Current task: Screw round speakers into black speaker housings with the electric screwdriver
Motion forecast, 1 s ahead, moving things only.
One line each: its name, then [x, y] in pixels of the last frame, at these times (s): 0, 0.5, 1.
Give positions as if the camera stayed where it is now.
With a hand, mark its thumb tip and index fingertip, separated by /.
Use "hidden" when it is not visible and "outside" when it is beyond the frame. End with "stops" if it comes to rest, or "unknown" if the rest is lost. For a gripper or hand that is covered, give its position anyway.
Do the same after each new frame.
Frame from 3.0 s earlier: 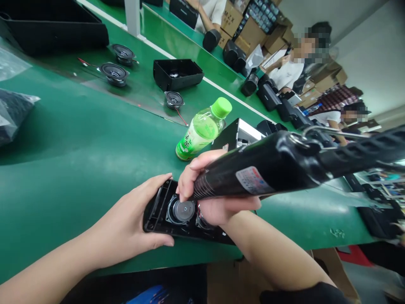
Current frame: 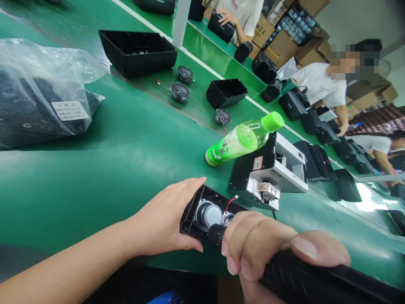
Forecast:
black electric screwdriver: [310, 277] [274, 301] outside
right hand: [254, 278]/[265, 235] outside [232, 289]/[235, 300]

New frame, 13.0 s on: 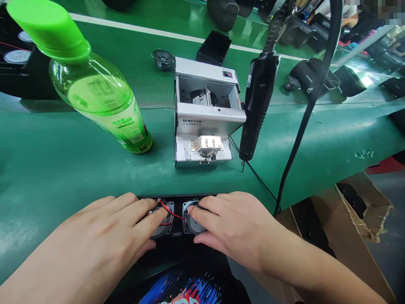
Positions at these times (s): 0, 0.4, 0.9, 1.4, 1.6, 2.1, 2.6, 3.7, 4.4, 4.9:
black electric screwdriver: [257, 106] [257, 106] [257, 106] [257, 106] [257, 106] [257, 106] [257, 106] [279, 114] hidden hidden
black speaker housing: [177, 228] [177, 227] [176, 228] [175, 228] [176, 228] [175, 230] [175, 227] [166, 213] [160, 213] [161, 215]
round speaker with red wire: [196, 217] [196, 216] [195, 215] [196, 214] [197, 214] [195, 216] [195, 215] [185, 209] [188, 207] [190, 207]
left hand: [137, 229]/[164, 217] [137, 226]/[166, 216] [146, 223]/[165, 216] [147, 221]/[164, 219] [147, 221]/[165, 218] [147, 222]/[164, 218] [148, 222]/[165, 216] [162, 219]/[173, 200] [173, 213]/[184, 199] [174, 216]/[181, 205]
right hand: [190, 240]/[190, 213] [191, 239]/[191, 209] [190, 241]/[190, 211] [191, 242]/[188, 208] [195, 236]/[191, 207] [192, 238]/[190, 209] [191, 238]/[190, 207] [264, 115]/[259, 113] unknown

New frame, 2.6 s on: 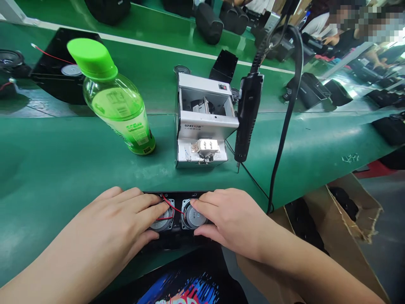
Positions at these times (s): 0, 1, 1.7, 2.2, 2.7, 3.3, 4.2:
black electric screwdriver: [247, 117] [268, 120] hidden hidden hidden hidden hidden
black speaker housing: [176, 221] [166, 209] [164, 209] [166, 211] [159, 212] [159, 215] [163, 211]
round speaker with red wire: [194, 214] [185, 206] [187, 206] stops
left hand: [151, 217]/[166, 212] [163, 216]/[174, 198] [173, 212]/[184, 198] [174, 214]/[180, 204] [175, 210]/[181, 203] [175, 212]/[182, 205] [178, 211]/[183, 202]
right hand: [191, 234]/[190, 205] [254, 122]/[251, 120] unknown

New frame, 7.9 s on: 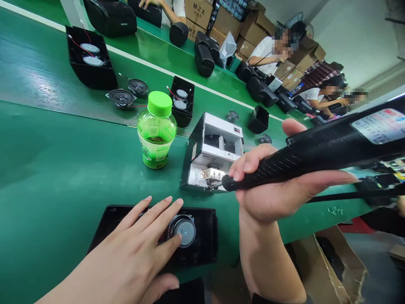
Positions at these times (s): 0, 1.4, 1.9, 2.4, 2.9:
black electric screwdriver: [316, 150] hidden [303, 228] [238, 212] [241, 222]
black speaker housing: [158, 236] [162, 237] [162, 237] [153, 240] [152, 243]
left hand: [180, 266]/[181, 236] [201, 237]/[190, 257] unknown

